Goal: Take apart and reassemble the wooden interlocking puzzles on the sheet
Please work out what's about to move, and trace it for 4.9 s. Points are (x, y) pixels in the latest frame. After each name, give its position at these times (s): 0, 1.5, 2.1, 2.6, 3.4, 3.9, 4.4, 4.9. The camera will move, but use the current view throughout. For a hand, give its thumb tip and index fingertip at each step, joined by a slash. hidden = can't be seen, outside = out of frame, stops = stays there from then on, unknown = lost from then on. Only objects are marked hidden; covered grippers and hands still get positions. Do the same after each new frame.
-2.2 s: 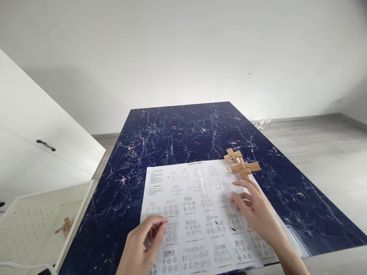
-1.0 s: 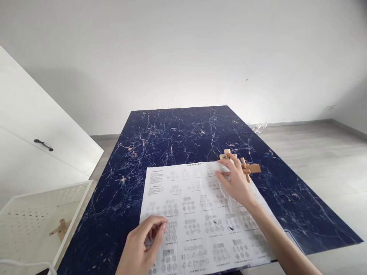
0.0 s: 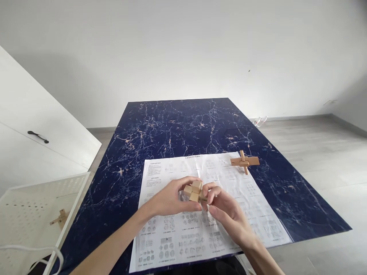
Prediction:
light wooden interlocking block puzzle: (196, 192) (194, 198) (192, 200) (189, 198) (184, 200) (185, 200) (188, 194) (191, 189)
left hand: (205, 209)/(205, 184) (202, 223)/(202, 200) (197, 227)/(200, 203) (198, 211)/(191, 204) (184, 197)/(190, 206) (188, 208)/(186, 206) (199, 207)/(200, 195) (197, 193)/(199, 182)
right hand: (210, 205)/(209, 206) (204, 206)/(201, 201) (202, 207)/(199, 203) (199, 205)/(196, 201) (193, 209)/(188, 202) (194, 211)/(192, 207) (196, 204)/(198, 205) (192, 201)/(191, 178)

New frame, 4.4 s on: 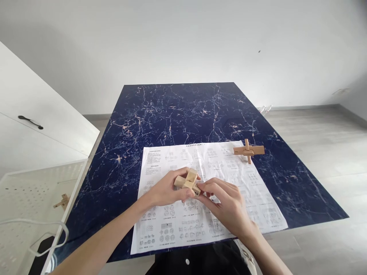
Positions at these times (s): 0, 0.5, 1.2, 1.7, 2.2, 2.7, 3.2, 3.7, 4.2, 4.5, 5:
light wooden interlocking block puzzle: (188, 183) (190, 178) (193, 182) (191, 177) (185, 173) (191, 179) (194, 179) (197, 181) (197, 178) (198, 180) (196, 176)
left hand: (200, 196)/(201, 184) (198, 182)/(200, 170) (190, 172)/(196, 165) (179, 164)/(186, 163) (177, 158)/(187, 167) (194, 173)/(199, 178) (196, 176)/(197, 179) (205, 198)/(204, 189) (193, 171)/(191, 172) (197, 175)/(194, 170) (199, 183)/(195, 166)
right hand: (197, 193)/(199, 193) (193, 190)/(192, 167) (191, 194)/(191, 170) (199, 189)/(200, 167) (197, 187)/(199, 167) (198, 184)/(198, 187) (198, 186)/(204, 198) (205, 178)/(215, 198) (221, 180)/(229, 196) (220, 190)/(220, 195) (208, 177)/(202, 174)

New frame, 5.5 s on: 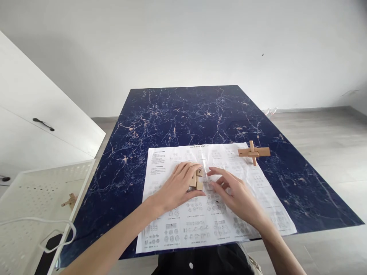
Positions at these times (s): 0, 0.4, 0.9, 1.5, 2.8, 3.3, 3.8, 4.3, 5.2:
light wooden interlocking block puzzle: (196, 180) (190, 176) (173, 163) (160, 158) (151, 156) stops
brown wooden cross puzzle: (253, 152) (253, 152) (253, 152) (253, 152) (218, 167) (194, 174) (193, 170) stops
left hand: (209, 197)/(207, 168) (201, 186)/(199, 163) (178, 163)/(174, 159) (163, 155)/(160, 151) (205, 187)/(200, 160) (205, 198)/(199, 158) (203, 192)/(196, 157) stops
right hand: (213, 182)/(208, 170) (217, 186)/(213, 180) (216, 186)/(212, 182) (216, 187)/(212, 182) (228, 169)/(226, 179) (205, 174)/(201, 176) (203, 173)/(201, 167) stops

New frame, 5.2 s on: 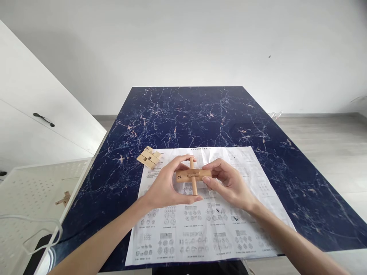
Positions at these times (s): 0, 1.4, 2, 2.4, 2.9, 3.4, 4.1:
brown wooden cross puzzle: (193, 176) (193, 178) (193, 179) (194, 177) (194, 177) (194, 176) (201, 161)
left hand: (203, 201)/(197, 160) (204, 205)/(201, 161) (205, 208)/(202, 160) (205, 208)/(201, 161) (204, 205)/(199, 160) (204, 201)/(198, 160) (196, 171)/(191, 176)
right hand: (203, 179)/(203, 173) (199, 182)/(191, 175) (201, 184)/(193, 178) (201, 182)/(194, 179) (200, 183)/(194, 178) (200, 182)/(196, 182) (206, 166)/(206, 179)

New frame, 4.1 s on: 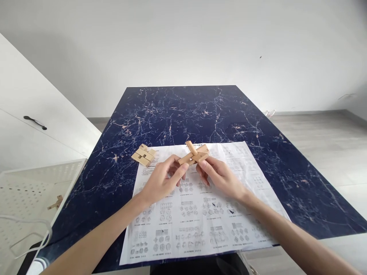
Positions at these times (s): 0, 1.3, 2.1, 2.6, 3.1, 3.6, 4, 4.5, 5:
brown wooden cross puzzle: (194, 155) (199, 165) (198, 164) (192, 156) (182, 149) (190, 158) (198, 171) (188, 159) (194, 168)
left hand: (189, 166)/(186, 172) (194, 172)/(189, 188) (190, 168)/(185, 184) (182, 158)/(181, 174) (174, 153)/(176, 169) (180, 160)/(179, 178) (193, 173)/(186, 190) (170, 155)/(167, 175) (184, 174)/(173, 183)
right hand: (200, 161)/(200, 174) (207, 161)/(190, 164) (204, 161)/(189, 171) (201, 170)/(190, 170) (185, 195)/(186, 166) (207, 166)/(196, 148) (202, 165)/(197, 166) (219, 143)/(217, 149) (206, 153)/(208, 161)

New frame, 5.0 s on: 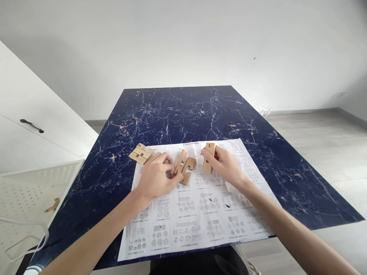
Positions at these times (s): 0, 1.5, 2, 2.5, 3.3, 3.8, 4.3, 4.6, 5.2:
brown wooden cross puzzle: (189, 164) (190, 180) (147, 194) (134, 181) (128, 188) (133, 187) stops
left hand: (181, 170)/(170, 180) (199, 190)/(191, 163) (160, 194)/(146, 172) (151, 180)/(131, 163) (135, 199)/(122, 173) (175, 178)/(173, 162) (159, 149)/(150, 136) (160, 151)/(153, 139) (155, 150)/(144, 139)
right hand: (201, 150)/(204, 158) (201, 153)/(201, 156) (201, 156)/(201, 159) (201, 158)/(201, 160) (199, 161)/(200, 163) (211, 145)/(201, 155) (217, 133)/(216, 150) (217, 132)/(222, 151) (219, 131)/(224, 151)

